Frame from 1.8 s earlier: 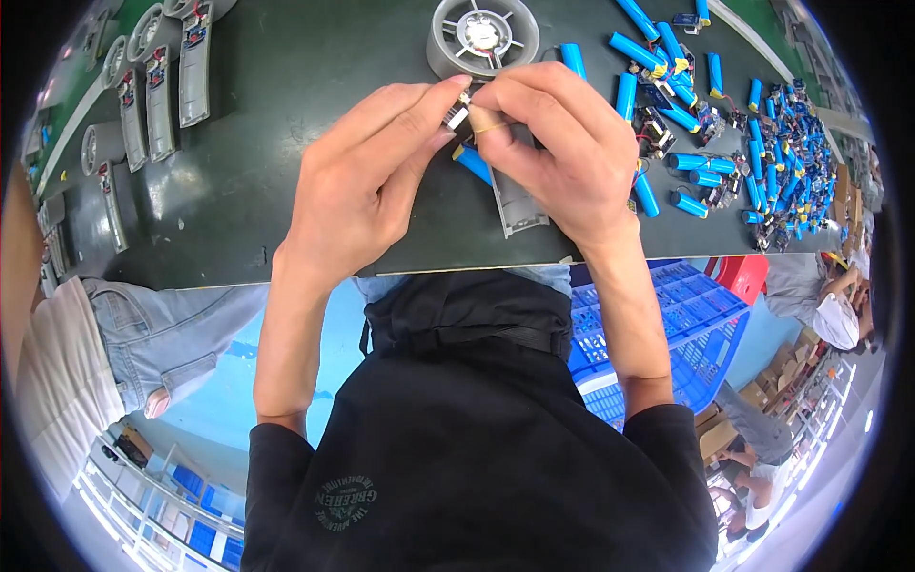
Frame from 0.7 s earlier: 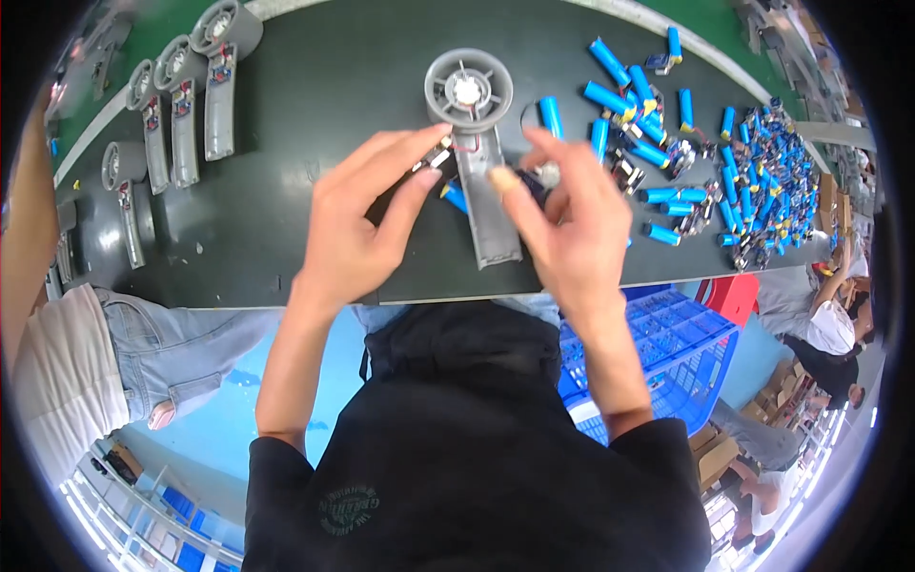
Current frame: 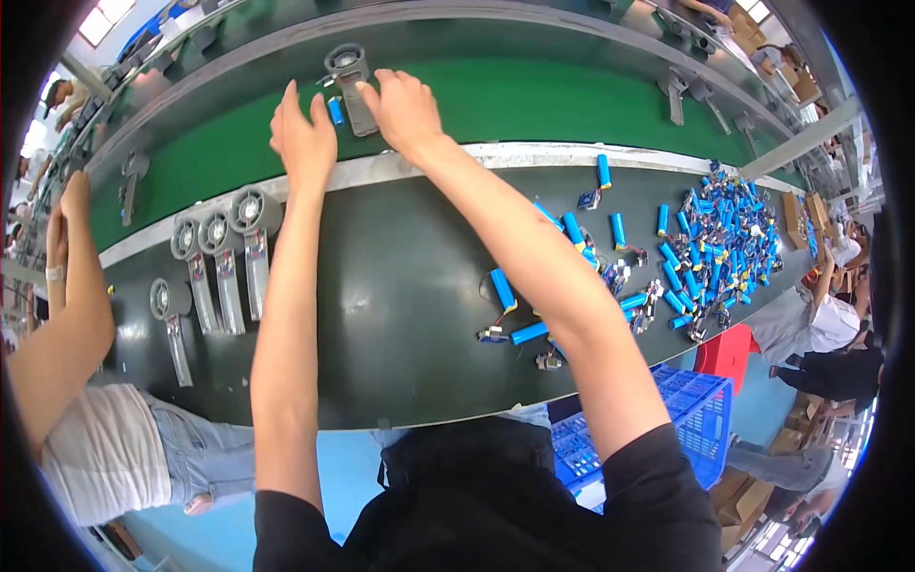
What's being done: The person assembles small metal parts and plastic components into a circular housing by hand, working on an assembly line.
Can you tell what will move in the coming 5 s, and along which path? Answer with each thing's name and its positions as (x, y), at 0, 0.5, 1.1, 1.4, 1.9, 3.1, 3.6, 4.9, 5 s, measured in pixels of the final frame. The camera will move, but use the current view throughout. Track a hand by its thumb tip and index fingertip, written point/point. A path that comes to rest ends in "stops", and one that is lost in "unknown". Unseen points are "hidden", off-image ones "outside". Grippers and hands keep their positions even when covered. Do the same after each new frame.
gray plastic fan housing: (353, 89) (204, 145) stops
gray plastic fan housing: (672, 97) (665, 87) (480, 236) (448, 303) (437, 305) stops
blue battery with circuit board: (335, 107) (296, 115) stops
blue battery with circuit board: (602, 174) (602, 174) (602, 174) (602, 171) (542, 263) (397, 350) (413, 343) (407, 361) (405, 362)
left hand: (316, 98)/(288, 83) (349, 126)/(312, 103) (468, 209)/(420, 139) (445, 280)/(431, 213) (496, 320)/(513, 269) (400, 292)/(406, 285) (409, 306)/(404, 278) (406, 320)/(410, 294) (405, 320)/(409, 296)
right hand: (374, 84)/(384, 73) (660, 98)/(681, 117) (500, 274)/(511, 237) (593, 203)/(591, 182) (547, 304)/(547, 254) (425, 295)/(423, 287) (426, 295)/(427, 286) (426, 304)/(425, 299) (428, 304)/(425, 300)

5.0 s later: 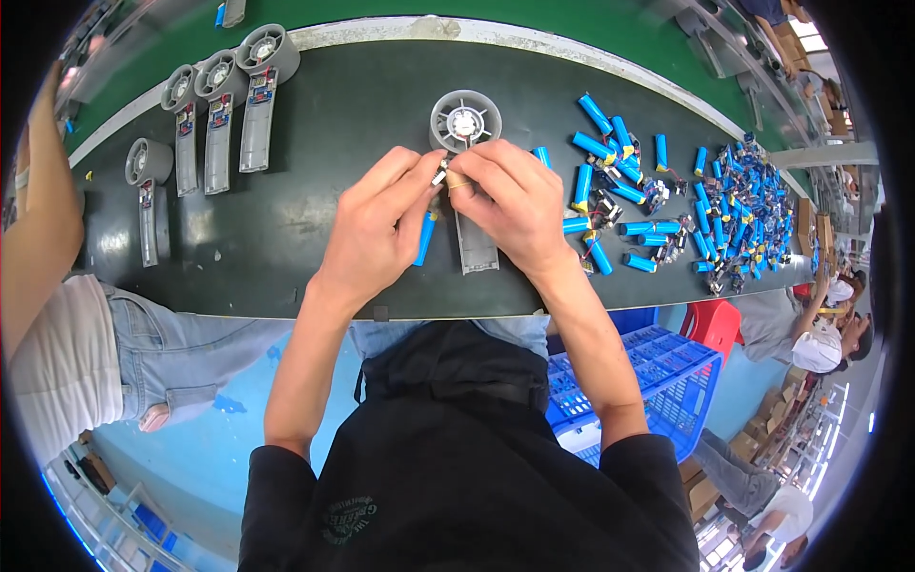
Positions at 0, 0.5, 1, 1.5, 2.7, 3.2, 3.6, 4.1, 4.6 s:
gray plastic fan housing: (470, 179) (470, 179) outside outside stops
gray plastic fan housing: (701, 40) (701, 40) (701, 40) (657, 29) (476, 189) stops
blue battery with circuit board: (426, 232) (425, 182) (369, 4) (214, 22) stops
blue battery with circuit board: hidden hidden hidden hidden (458, 221) (443, 196) (435, 183) (455, 187) (458, 188)
left hand: (430, 186)/(442, 156) (436, 194)/(439, 155) outside outside (458, 210)/(464, 157) (452, 193)/(450, 191) (448, 188)/(449, 172) (443, 206)/(448, 167) (442, 204)/(452, 170)
right hand: (458, 175)/(460, 165) (491, 163)/(493, 147) (702, 55)/(706, 72) (666, 65)/(650, 81) (545, 201)/(548, 176) (478, 205)/(473, 184) (467, 187)/(467, 171) stops

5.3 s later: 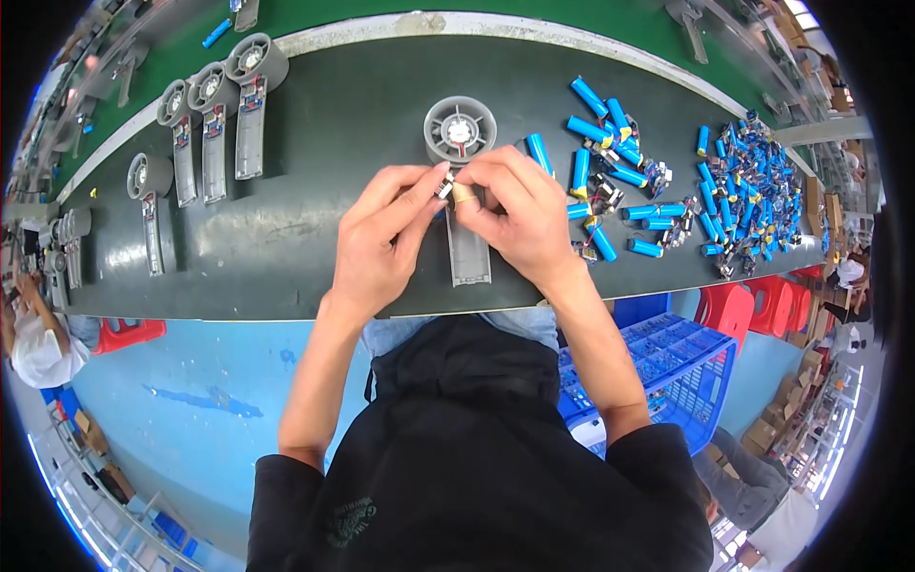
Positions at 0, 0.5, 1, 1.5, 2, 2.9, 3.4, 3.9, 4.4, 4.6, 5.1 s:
gray plastic fan housing: (465, 186) (465, 186) (465, 186) (465, 186) outside outside stops
gray plastic fan housing: (689, 26) (689, 26) (689, 26) (689, 26) (658, 1) (463, 172) stops
blue battery with circuit board: (446, 189) (442, 191) (445, 194) (424, 209) (363, 27) (186, 24) stops
blue battery with circuit board: (540, 156) (540, 156) (540, 156) (540, 156) (540, 156) (540, 156) (551, 204) (424, 259) (413, 195) (410, 178) (420, 170)
left hand: (434, 204)/(445, 167) (427, 204)/(448, 172) (429, 206)/(452, 175) (454, 229)/(443, 167) (374, 17)/outside (480, 133)/(452, 80) (474, 152)/(479, 91) (424, 225)/(410, 184) (459, 186)/(461, 176) (448, 168)/(448, 170) (426, 173)/(427, 157)
right hand: (460, 189)/(466, 179) (459, 190)/(462, 181) (462, 192)/(465, 182) (690, 30)/(705, 28) (649, 14)/(642, 26) (544, 183)/(562, 162) (552, 212)/(552, 182) (527, 169)/(515, 158) (490, 194)/(481, 164) (456, 181)/(457, 154) (458, 176)/(453, 155)

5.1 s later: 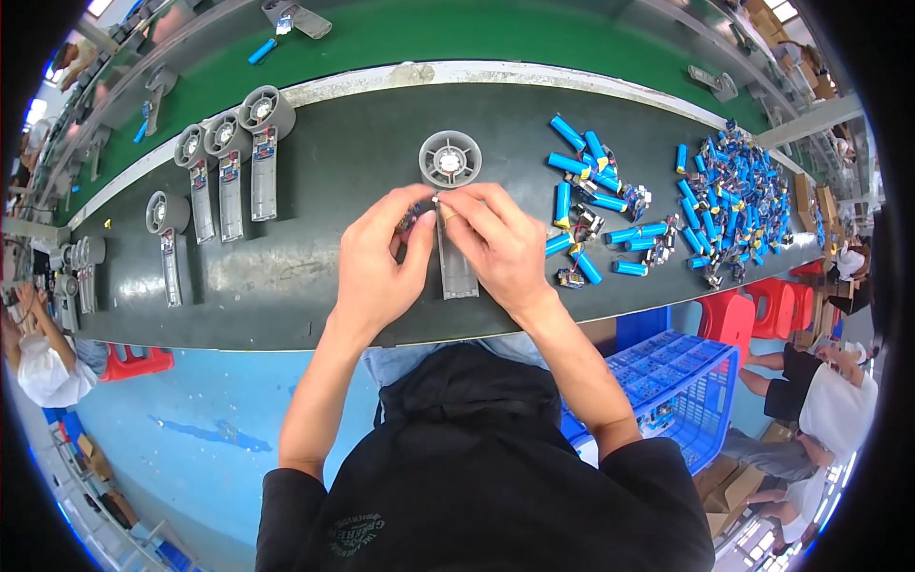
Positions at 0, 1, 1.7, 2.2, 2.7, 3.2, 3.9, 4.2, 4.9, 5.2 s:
gray plastic fan housing: (453, 212) (453, 212) (453, 212) (453, 212) (441, 170) (386, 4) (237, 36) stops
gray plastic fan housing: (712, 82) (712, 82) (712, 82) (712, 82) (680, 62) (664, 57) (462, 202) (461, 207) stops
blue battery with circuit board: (417, 212) (426, 220) (427, 229) (427, 231) (400, 191) (372, 6) (222, 70) stops
blue battery with circuit board: (568, 134) (568, 134) (568, 134) (568, 134) (568, 134) (568, 134) (568, 134) (645, 134) (543, 138) (495, 187)
left hand: (423, 214)/(424, 200) (425, 238)/(424, 202) (421, 247)/(427, 212) (422, 251)/(430, 220) (403, 188)/(400, 161) (375, 15)/(359, 5) (462, 185)/(446, 127) (466, 186)/(448, 128) (510, 244)/(557, 219) (441, 234)/(452, 191)
right hand: (452, 216)/(446, 197) (443, 222)/(446, 211) (445, 227)/(447, 220) (445, 230)/(447, 222) (660, 53)/(661, 71) (643, 65)/(641, 76) (593, 160)/(609, 163) (647, 149)/(639, 155) (563, 159)/(543, 165) (521, 188)/(498, 200)

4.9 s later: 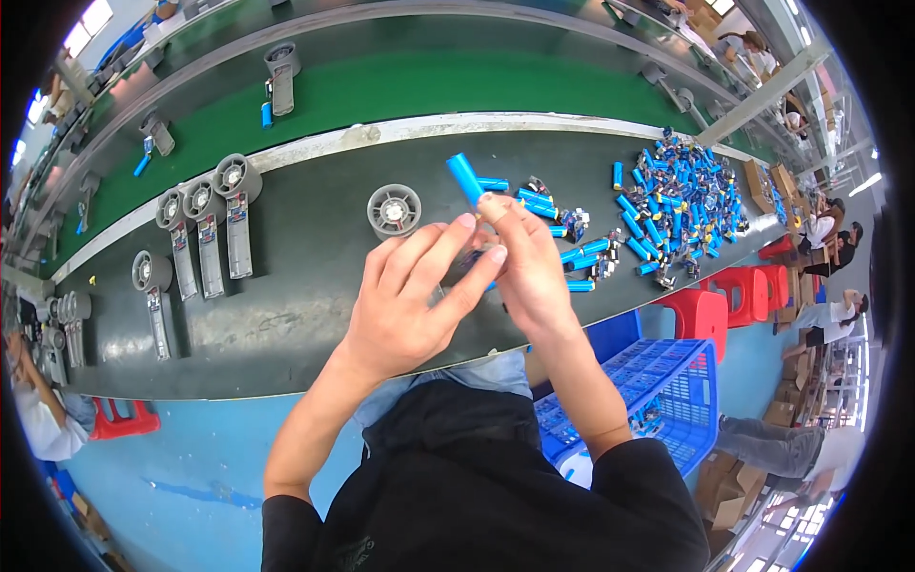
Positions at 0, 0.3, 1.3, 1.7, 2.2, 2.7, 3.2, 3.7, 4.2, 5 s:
gray plastic fan housing: (402, 236) (402, 236) (402, 236) (402, 236) (402, 236) (402, 236) (402, 236) (399, 212) (334, 80) (313, 74)
gray plastic fan housing: (692, 107) (692, 107) (692, 107) (692, 107) (692, 107) (692, 107) (692, 107) (692, 107) (652, 90) (409, 233)
blue battery with circuit board: (467, 183) (429, 231) (360, 263) (370, 285) (384, 274) (384, 276) (388, 278) (368, 231) (317, 79) (230, 148)
left hand: (454, 279)/(488, 250) (391, 277)/(395, 239) (386, 257)/(384, 258) (370, 265)/(377, 241) (382, 272)/(381, 239) (380, 277)/(389, 244) (382, 279)/(391, 248) (375, 225)/(360, 201) (333, 76)/(310, 66) (418, 223)/(382, 178)
right hand: (491, 197)/(476, 206) (456, 229)/(438, 242) (402, 258)/(400, 244) (401, 252)/(400, 241) (398, 255)/(400, 245) (403, 260)/(400, 251) (405, 262)/(400, 251) (601, 111)/(607, 108) (622, 83)/(621, 97) (480, 267)/(474, 255)

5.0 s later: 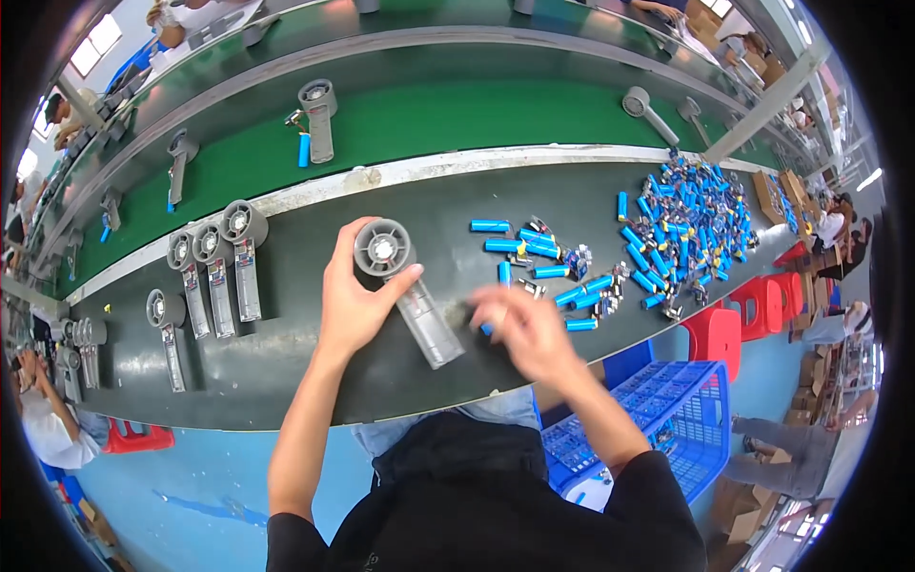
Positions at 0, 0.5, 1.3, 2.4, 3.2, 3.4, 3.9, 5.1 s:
gray plastic fan housing: (406, 289) (412, 304) stops
blue battery with circuit board: (536, 237) (536, 237) (418, 315) (373, 307) (398, 345) (405, 350) (417, 354) (405, 348)
left hand: (419, 271)/(383, 226) (419, 292)/(395, 234) (387, 309)/(398, 274) (380, 317)/(375, 290) (389, 326)/(389, 297) (389, 327)/(394, 298) (390, 329)/(399, 301) (423, 332)/(393, 295)
right hand: (481, 312)/(475, 299) (546, 219)/(547, 207) (435, 310)/(428, 286) (403, 314)/(401, 304) (407, 312)/(407, 303) (410, 311)/(409, 304) (414, 309)/(413, 304) (590, 118)/(613, 91)

